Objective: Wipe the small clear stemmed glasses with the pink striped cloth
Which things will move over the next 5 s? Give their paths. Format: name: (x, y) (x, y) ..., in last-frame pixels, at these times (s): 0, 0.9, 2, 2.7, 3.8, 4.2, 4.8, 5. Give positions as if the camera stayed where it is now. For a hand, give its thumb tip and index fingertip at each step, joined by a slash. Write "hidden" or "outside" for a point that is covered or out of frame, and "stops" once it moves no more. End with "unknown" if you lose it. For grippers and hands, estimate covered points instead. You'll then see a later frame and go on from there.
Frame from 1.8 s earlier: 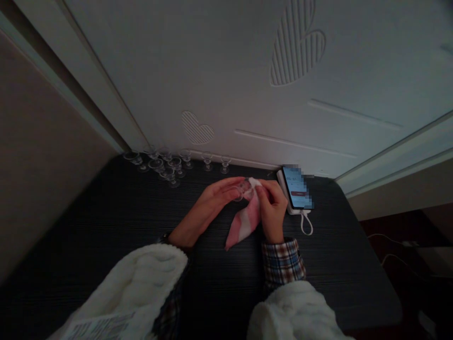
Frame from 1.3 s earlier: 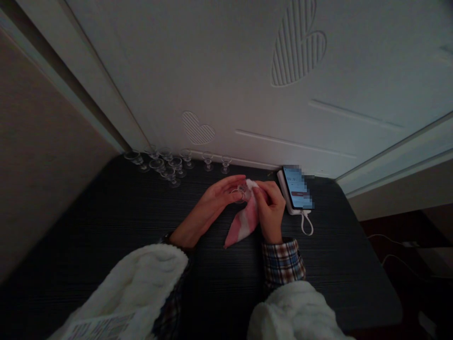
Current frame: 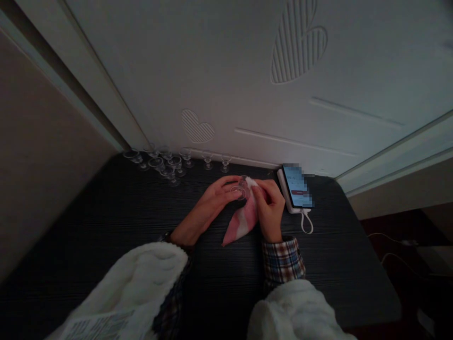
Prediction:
right hand: (255, 188)/(251, 184) (248, 192)/(243, 189) (256, 186)/(252, 182) (246, 193)/(241, 188) (256, 187)/(252, 183) (258, 185)/(255, 181) (252, 189)/(248, 186) (249, 191)/(244, 188)

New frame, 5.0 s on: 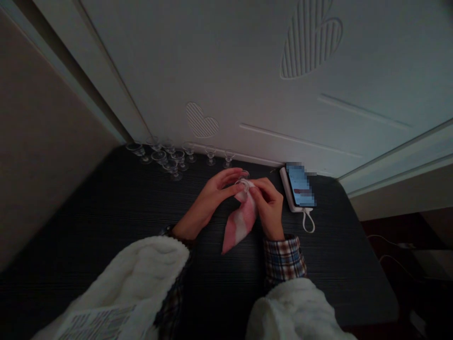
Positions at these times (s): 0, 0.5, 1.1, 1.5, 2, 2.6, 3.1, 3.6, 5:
small clear stemmed glass: (242, 180) (242, 181) (245, 183) (246, 186) (249, 186) (246, 187) (245, 183) (245, 183) (249, 190)
left hand: (246, 186)/(247, 172) (247, 189)/(244, 170) (249, 191)/(247, 175) (250, 192)/(249, 176) (253, 194)/(252, 177) (251, 193)/(250, 177) (249, 191)/(247, 175) (250, 192)/(247, 174) (253, 199)/(251, 177)
right hand: (251, 189)/(247, 185) (254, 189)/(249, 185) (252, 188)/(248, 185) (257, 185)/(253, 181) (262, 183)/(259, 179) (259, 185)/(254, 181) (251, 189)/(246, 187) (255, 188)/(250, 187) (262, 183)/(257, 179)

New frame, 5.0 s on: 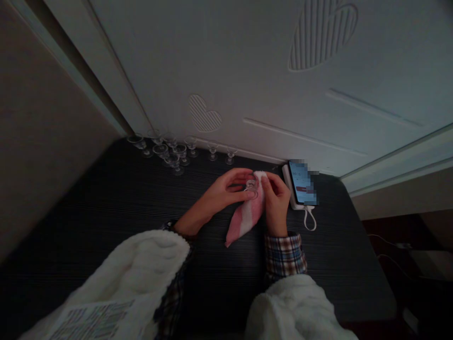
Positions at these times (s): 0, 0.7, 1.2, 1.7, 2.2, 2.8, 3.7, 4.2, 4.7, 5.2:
small clear stemmed glass: (251, 185) (249, 180) (245, 176) (248, 178) (251, 181) (250, 184) (247, 180) (251, 185) (252, 184) (247, 183)
right hand: (265, 179)/(260, 175) (260, 182)/(256, 178) (255, 185)/(252, 182) (256, 184)/(252, 182) (265, 178)/(261, 174) (261, 180)/(257, 177) (254, 184)/(251, 182) (262, 179)/(258, 177) (265, 179)/(260, 176) (257, 182)/(253, 179)

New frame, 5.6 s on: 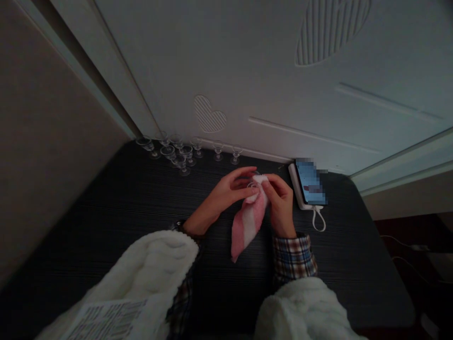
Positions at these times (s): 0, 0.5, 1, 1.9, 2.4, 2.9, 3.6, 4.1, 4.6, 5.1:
small clear stemmed glass: (253, 183) (254, 180) (257, 179) (257, 176) (252, 172) (254, 173) stops
pink and white striped cloth: (248, 220) (249, 217) (253, 211) (252, 205) (245, 198) (248, 198) (253, 199) stops
left hand: (259, 191)/(258, 170) (258, 184)/(257, 170) (258, 183)/(259, 169) (253, 177)/(260, 173) (246, 171)/(248, 172) (250, 179)/(250, 167) (249, 177)/(248, 172) (250, 180)/(248, 171) (252, 184)/(250, 173) (251, 184)/(243, 189)
right hand: (263, 183)/(259, 181) (265, 182)/(261, 179) (275, 178)/(270, 174) (282, 176)/(268, 174) (268, 182)/(265, 172) (262, 183)/(263, 178) (267, 181)/(265, 179) stops

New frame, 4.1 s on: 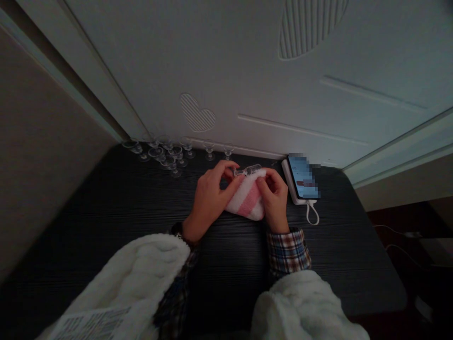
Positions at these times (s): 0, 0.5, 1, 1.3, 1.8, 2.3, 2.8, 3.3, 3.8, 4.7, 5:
pink and white striped cloth: (246, 196) (249, 196) (248, 197) (248, 196) (251, 194) (249, 192) (248, 192) (253, 185) (245, 182) (252, 184) (253, 186)
left hand: (242, 178)/(240, 168) (244, 182)/(242, 171) (243, 182)/(236, 188) (241, 182)/(241, 183) (236, 178)/(237, 180) (241, 178)/(241, 179) (242, 179)/(241, 181) (244, 183)/(242, 184) (236, 176)/(234, 180) (243, 184)/(248, 172) (246, 183)/(247, 177)
right hand: (259, 179)/(257, 175) (262, 178)/(259, 176) (259, 179)/(256, 176) (260, 179)/(257, 175) (268, 177)/(265, 172) (262, 178)/(260, 174) (259, 178)/(257, 174) (268, 175)/(266, 170) (257, 180)/(253, 172) (265, 175)/(263, 177) (266, 175)/(264, 178)

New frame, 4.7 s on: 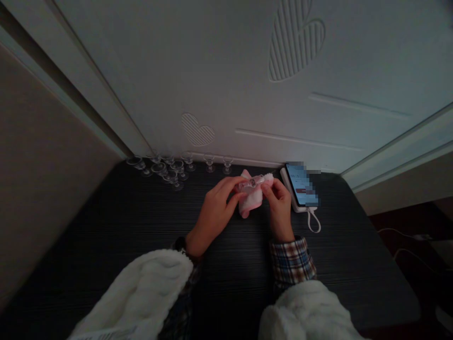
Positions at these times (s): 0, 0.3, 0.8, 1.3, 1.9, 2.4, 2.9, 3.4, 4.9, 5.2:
left hand: (243, 194)/(248, 182) (246, 193)/(247, 187) (250, 192)/(249, 197) (243, 193)/(247, 180) (246, 189)/(242, 191) (246, 195)/(244, 180) (248, 193)/(244, 192) (248, 191)/(245, 192) (251, 194)/(246, 199) (247, 187)/(245, 201)

